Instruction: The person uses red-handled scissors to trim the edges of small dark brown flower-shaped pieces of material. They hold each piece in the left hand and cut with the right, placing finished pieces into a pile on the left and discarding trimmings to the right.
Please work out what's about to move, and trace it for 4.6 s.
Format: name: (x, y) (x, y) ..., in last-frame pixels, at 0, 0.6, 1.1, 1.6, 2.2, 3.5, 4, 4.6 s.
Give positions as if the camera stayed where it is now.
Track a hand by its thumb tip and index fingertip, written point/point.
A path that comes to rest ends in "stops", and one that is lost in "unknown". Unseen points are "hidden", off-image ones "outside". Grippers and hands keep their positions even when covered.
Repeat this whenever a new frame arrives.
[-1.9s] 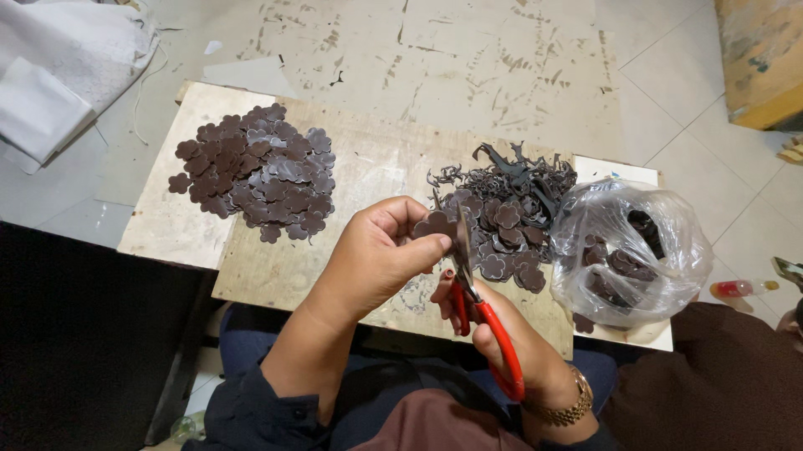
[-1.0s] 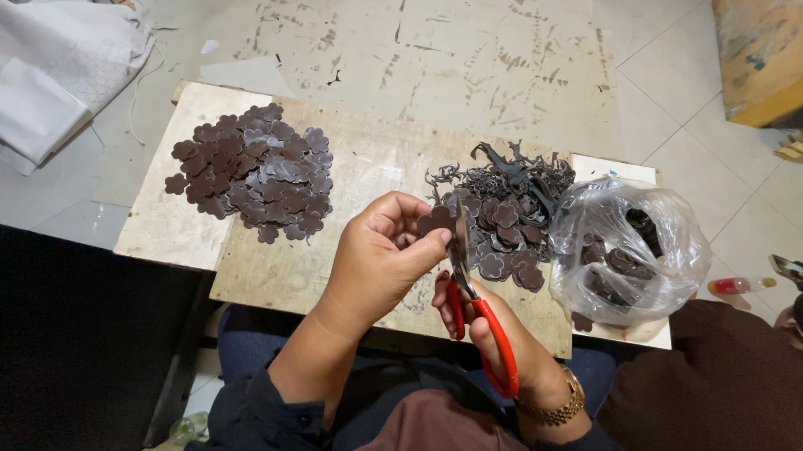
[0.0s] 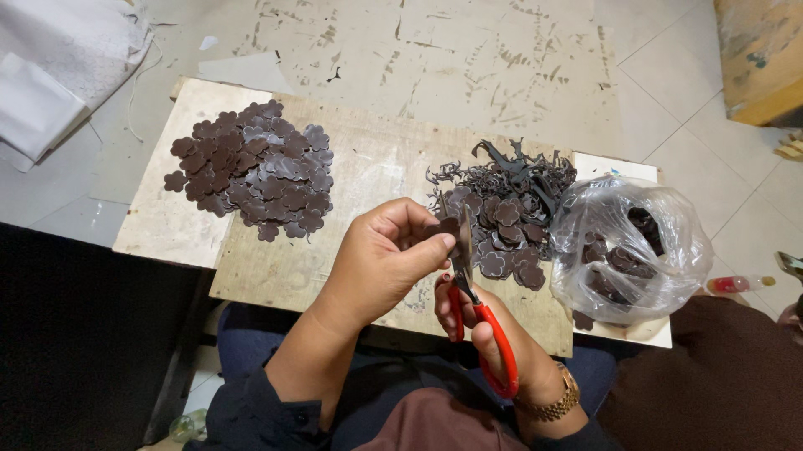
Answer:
dark brown flower-shaped piece: (443, 232) (446, 235) (453, 239) (456, 241) (459, 249) (455, 251) stops
right hand: (490, 330)/(434, 306) (489, 327)/(443, 320) (500, 324)/(442, 319) (494, 313)/(445, 322) (486, 310)/(453, 321) (482, 312)/(449, 323) (475, 303)/(450, 321) (476, 315)/(444, 321)

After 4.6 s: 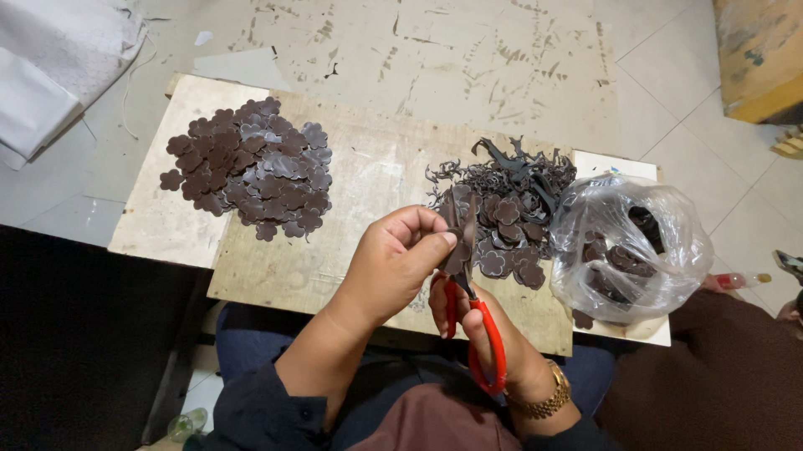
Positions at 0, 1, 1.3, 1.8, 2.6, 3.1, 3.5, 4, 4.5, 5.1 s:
red-handled scissors: (465, 292) (464, 289) (463, 292) (463, 292) (460, 290) (457, 294) (458, 295) (459, 288) (511, 273) (524, 276)
dark brown flower-shaped piece: (453, 252) (453, 250) (450, 252) (443, 251) (422, 237) (412, 230) (416, 224) (420, 220) (402, 201) hidden
left hand: (447, 236)/(450, 239) (447, 235)/(447, 236) (445, 235)/(443, 236) (441, 234)/(438, 234) (430, 229)/(429, 226) (427, 230)/(419, 214) (423, 229)/(415, 211) (416, 219)/(419, 195) (392, 215)/(377, 176) (394, 231)/(343, 191)
right hand: (478, 316)/(445, 321) (474, 314)/(419, 274) (473, 317)/(427, 301) (473, 307)/(434, 307) (456, 302)/(443, 316) (447, 306)/(442, 320) (445, 304)/(444, 321) (452, 295)/(447, 320) (503, 270)/(489, 287) (502, 268)/(495, 287)

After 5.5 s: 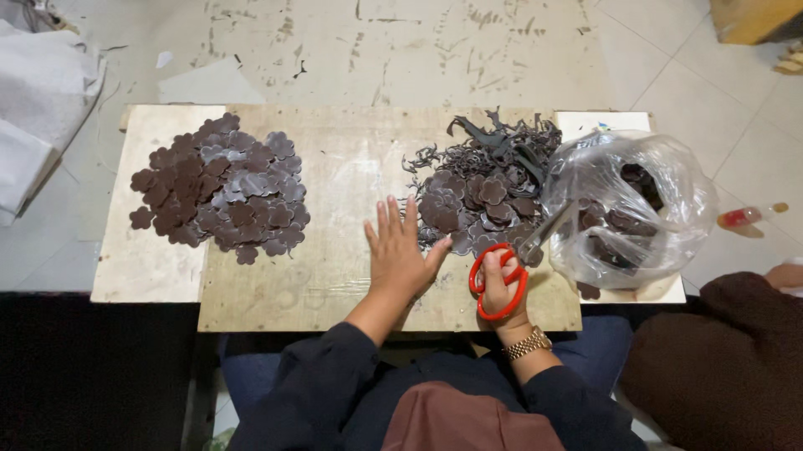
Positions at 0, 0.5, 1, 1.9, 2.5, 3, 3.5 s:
red-handled scissors: (517, 258) (518, 258) (514, 251) (485, 231) (480, 229) (477, 230) (471, 227)
dark brown rounded piece: hidden hidden (431, 201) (420, 193) (423, 196) (421, 197) (405, 184)
left hand: (449, 243)/(407, 197) (456, 227)/(455, 209) (429, 206)/(433, 191) (418, 196)/(419, 187) (421, 202)/(418, 180) (423, 204)/(417, 182) (404, 190)/(398, 171)
right hand: (489, 254)/(486, 267) (486, 254)/(484, 263) (484, 250)/(481, 261) (457, 226)/(455, 230) (454, 230)/(454, 232) (452, 231)/(453, 238) (438, 245)/(448, 244)

